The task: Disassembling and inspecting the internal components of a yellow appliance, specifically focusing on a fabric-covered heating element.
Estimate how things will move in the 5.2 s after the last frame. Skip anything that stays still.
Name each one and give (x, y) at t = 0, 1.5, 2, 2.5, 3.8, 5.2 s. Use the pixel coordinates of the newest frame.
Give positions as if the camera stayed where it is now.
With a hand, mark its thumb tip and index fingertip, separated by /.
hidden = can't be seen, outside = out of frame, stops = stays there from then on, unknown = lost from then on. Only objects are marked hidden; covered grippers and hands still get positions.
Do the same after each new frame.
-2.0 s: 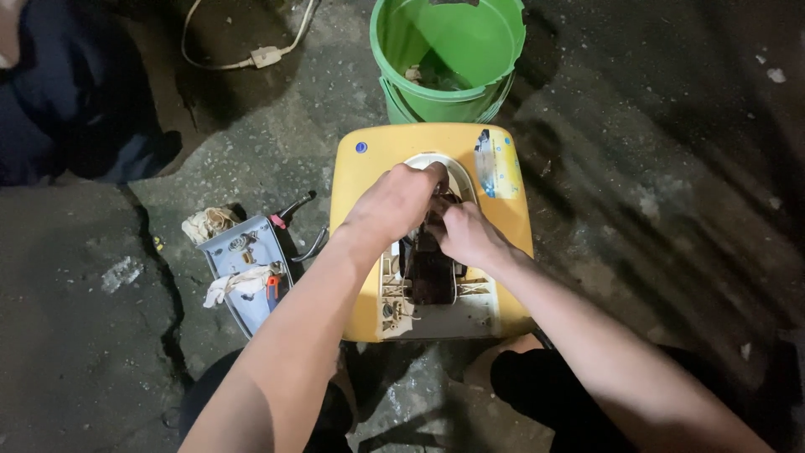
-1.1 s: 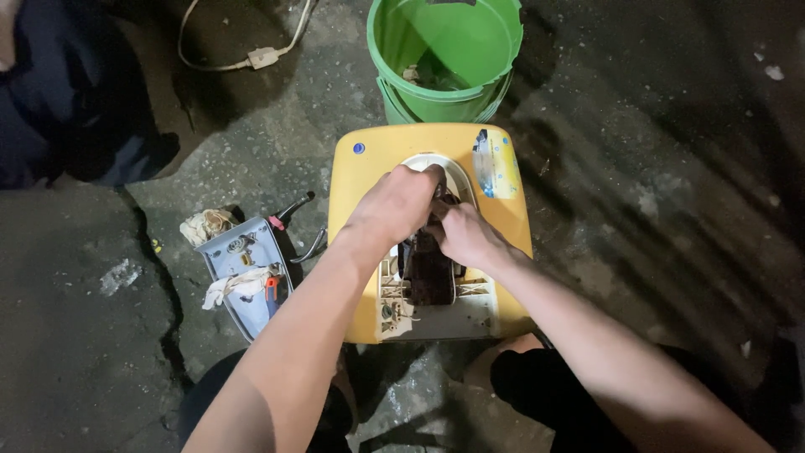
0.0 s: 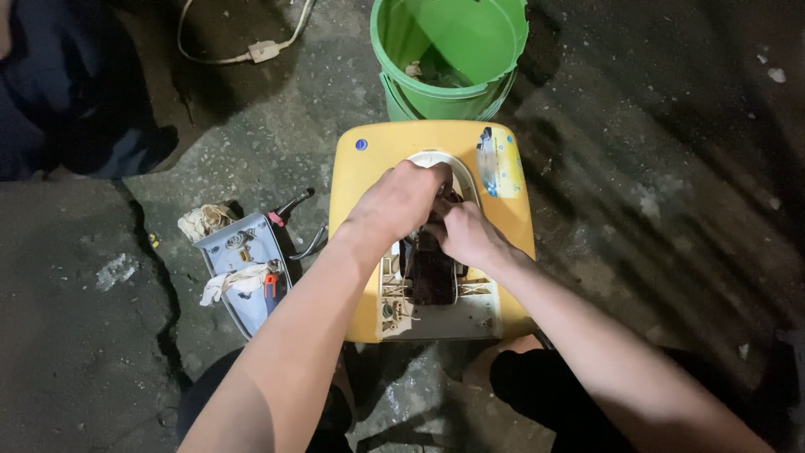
left hand: (426, 191)/(445, 176) (425, 197)/(441, 183) (431, 208)/(436, 194) (423, 200)/(428, 186) (424, 213)/(429, 193) (420, 178)/(418, 165)
right hand: (427, 232)/(429, 217) (428, 227)/(433, 221) (429, 229)/(435, 225) (430, 228)/(439, 230) (429, 231)/(439, 231) (428, 223)/(438, 216)

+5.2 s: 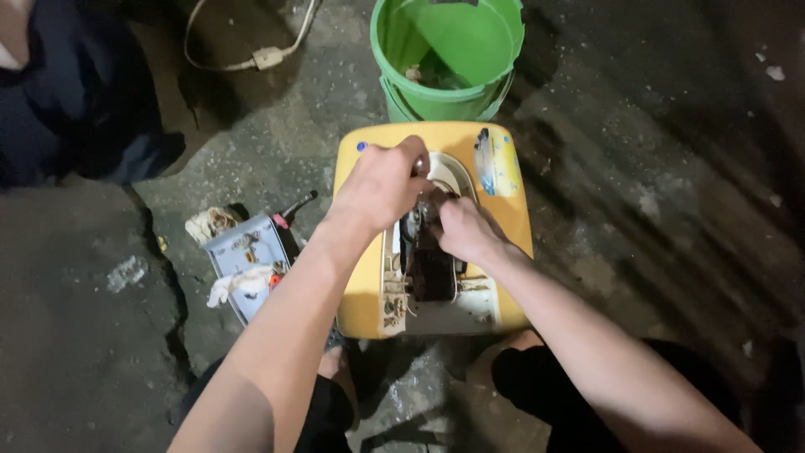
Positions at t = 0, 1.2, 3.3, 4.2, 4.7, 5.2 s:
small silver wrench: (419, 186) hidden (487, 383) (437, 232) (482, 259) (450, 181)
left hand: (422, 185)/(420, 171) (409, 201)/(405, 184) unknown
right hand: (430, 228)/(441, 221) (461, 235)/(461, 202) (512, 408)/(517, 406) (444, 243)/(450, 238) (499, 275)/(501, 301) (465, 210)/(470, 221)

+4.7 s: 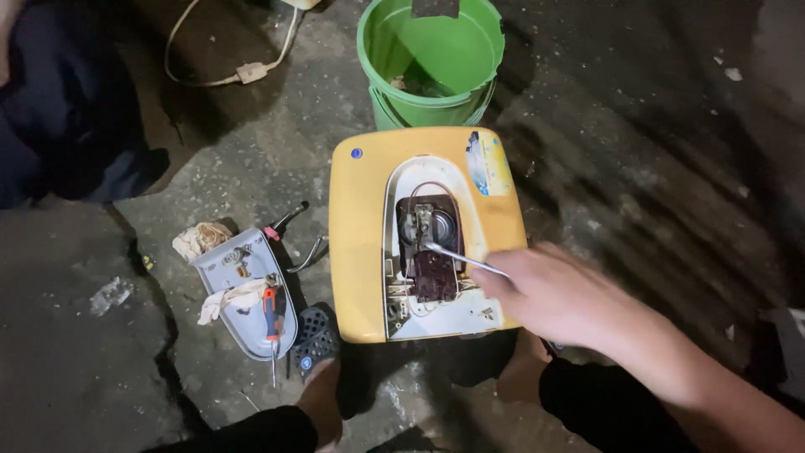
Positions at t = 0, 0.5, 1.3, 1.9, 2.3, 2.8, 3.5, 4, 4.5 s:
small silver wrench: (470, 262) (434, 185) hidden hidden hidden hidden hidden hidden hidden
right hand: (488, 277)/(492, 303) (451, 213)/(457, 224) outside/(597, 418) unknown

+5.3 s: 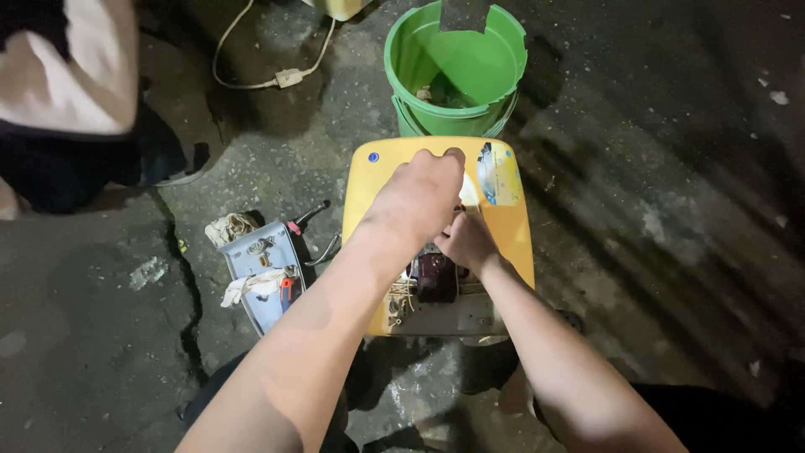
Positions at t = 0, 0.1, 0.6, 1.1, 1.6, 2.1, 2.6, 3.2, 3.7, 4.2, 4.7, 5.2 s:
left hand: (435, 195)/(441, 179) (433, 193)/(439, 179) (430, 189)/(435, 171) (421, 192)/(421, 181) (427, 205)/(413, 200) (432, 208)/(420, 192) (431, 213)/(424, 195) (438, 216)/(438, 201) (431, 211)/(435, 195) (434, 212)/(441, 190) (430, 202)/(437, 183) (426, 206)/(433, 183)
right hand: (428, 227)/(444, 236) (427, 228)/(444, 236) (425, 227)/(444, 240) (451, 244)/(437, 235) (458, 247)/(448, 236) (458, 253)/(462, 254) (456, 267)/(455, 263) (450, 233)/(453, 234) (444, 235)/(455, 222) (441, 235)/(452, 219) (440, 235)/(453, 224) (439, 231)/(452, 235)

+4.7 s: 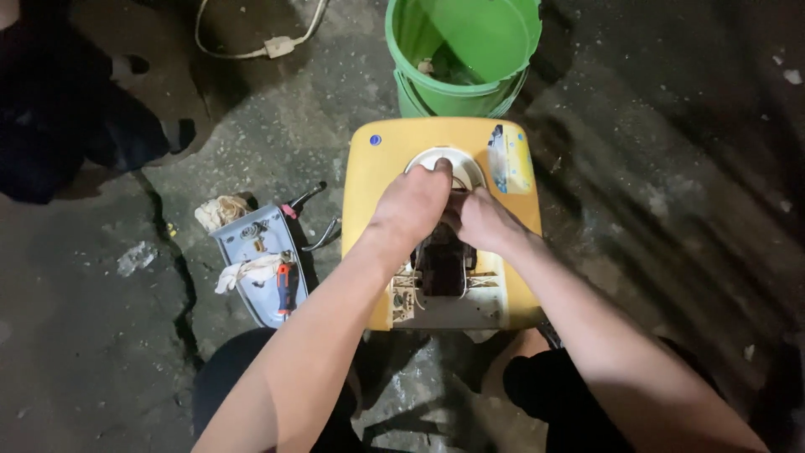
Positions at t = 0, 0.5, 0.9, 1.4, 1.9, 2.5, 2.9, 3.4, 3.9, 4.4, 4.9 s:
yellow water heater appliance: (441, 224) (441, 224) (441, 224) (441, 224) (441, 224) (441, 224) (441, 224) (435, 225) (439, 216) (454, 217) (458, 216)
small silver wrench: hidden hidden hidden hidden hidden hidden (361, 261) (355, 247) (348, 232) hidden hidden
left hand: (428, 187)/(436, 167) (425, 192)/(431, 167) (428, 201)/(434, 174) (432, 183)/(426, 170) (429, 179)/(419, 167) (400, 218)/(389, 211) (368, 263)/(356, 257) (397, 205)/(391, 197) (337, 230)/(323, 227) (355, 252)/(348, 246) (426, 285)/(363, 249)
right hand: (439, 221)/(452, 210) (438, 218)/(451, 222) (436, 220)/(446, 214) (462, 216)/(455, 212) (464, 244)/(443, 230) (499, 253)/(493, 226) (492, 253)/(491, 233) (481, 271)/(512, 217) (475, 280)/(525, 228) (498, 281)/(546, 216) (496, 288)/(551, 228)

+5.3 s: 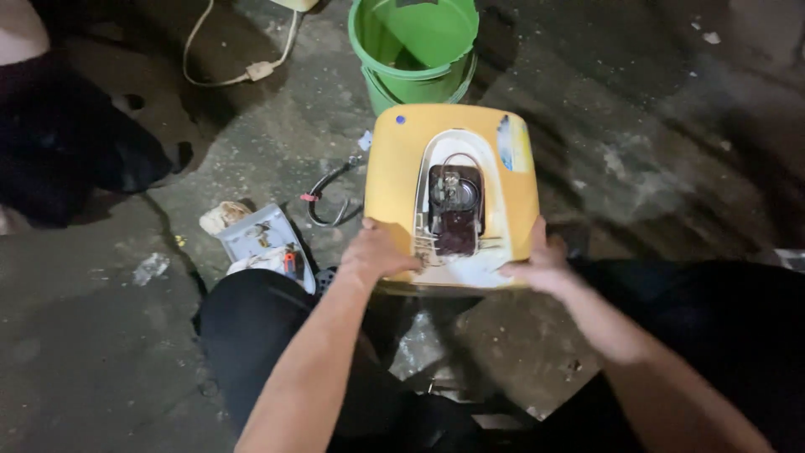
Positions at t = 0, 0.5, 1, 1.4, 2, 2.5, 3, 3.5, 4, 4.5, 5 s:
yellow water heater appliance: (452, 198) (456, 223) (454, 224) (465, 223) (460, 230) (458, 227) (458, 227) (458, 227) (458, 227) (440, 219) (434, 220)
small silver wrench: hidden hidden hidden hidden hidden (433, 179) (436, 188) (411, 199) (389, 209) (368, 219) (390, 222)
left hand: (426, 269)/(369, 229) (416, 286)/(366, 243) (421, 291)/(370, 252) (443, 294)/(382, 256) (419, 273)/(389, 248) (439, 160)/(442, 183) (451, 180)/(437, 188) (462, 193)/(454, 186) (454, 200)/(454, 188) (348, 197)/(346, 195) (376, 190)/(377, 197)
right hand: (497, 269)/(538, 218) (484, 290)/(537, 237) (485, 291)/(537, 229) (508, 286)/(550, 215) (491, 294)/(532, 235) (458, 234)/(453, 217) (460, 230)/(463, 218) (468, 226)/(463, 217) (477, 211)/(478, 192) (472, 224)/(513, 175) (465, 216)/(506, 175)

